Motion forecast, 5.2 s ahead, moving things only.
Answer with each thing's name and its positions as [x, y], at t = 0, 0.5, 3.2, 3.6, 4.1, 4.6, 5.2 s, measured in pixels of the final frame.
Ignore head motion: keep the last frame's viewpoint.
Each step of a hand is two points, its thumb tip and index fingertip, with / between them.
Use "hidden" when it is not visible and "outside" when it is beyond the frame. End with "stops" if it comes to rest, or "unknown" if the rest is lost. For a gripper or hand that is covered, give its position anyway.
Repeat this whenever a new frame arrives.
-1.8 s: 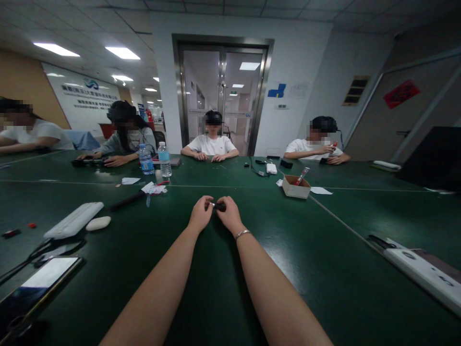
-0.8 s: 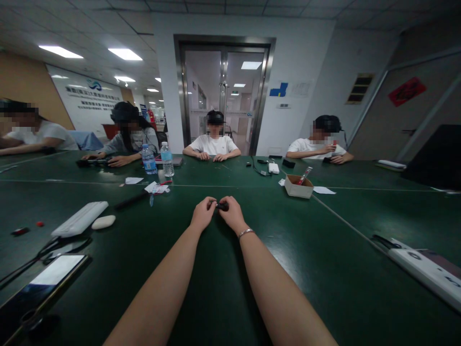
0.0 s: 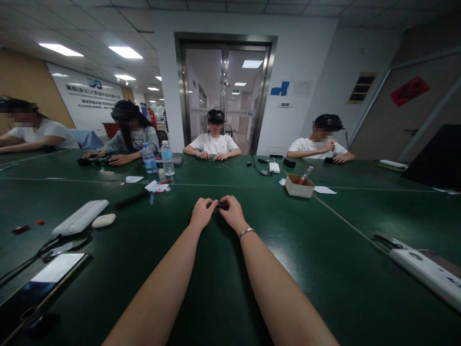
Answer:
left hand: [216, 201]/[215, 207] [215, 204]/[218, 197] [224, 207]/[222, 206] [220, 202]/[219, 203] [219, 203]/[219, 200] [216, 203]/[217, 201] [214, 202]/[214, 205]

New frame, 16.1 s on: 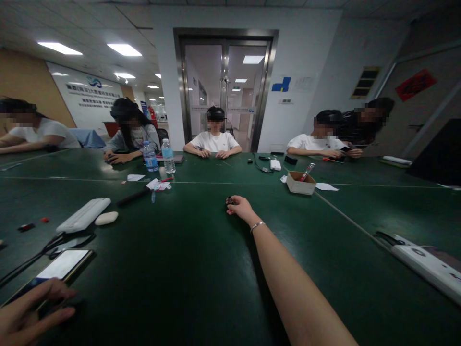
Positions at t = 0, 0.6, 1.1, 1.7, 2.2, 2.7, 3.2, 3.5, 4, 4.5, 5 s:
small black USB device: [230, 201] [229, 202] [229, 203] [226, 204] [225, 203] [224, 202] [224, 202] [222, 202] [222, 201] [221, 202] [218, 201]

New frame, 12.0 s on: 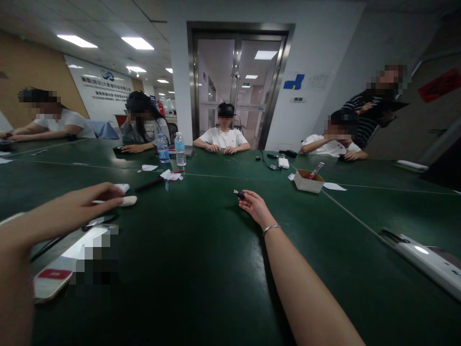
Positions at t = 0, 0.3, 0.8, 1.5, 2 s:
small black USB device: [240, 195] [238, 192] [234, 195] stops
left hand: [139, 197]/[135, 196] [225, 199]/[221, 189] [232, 192]/[234, 193] [229, 192]/[228, 192] [229, 192]/[227, 194]
right hand: [244, 194]/[243, 191] [241, 192]/[240, 189] [235, 195]/[235, 191] [235, 195]/[234, 191] [233, 198]/[233, 193]

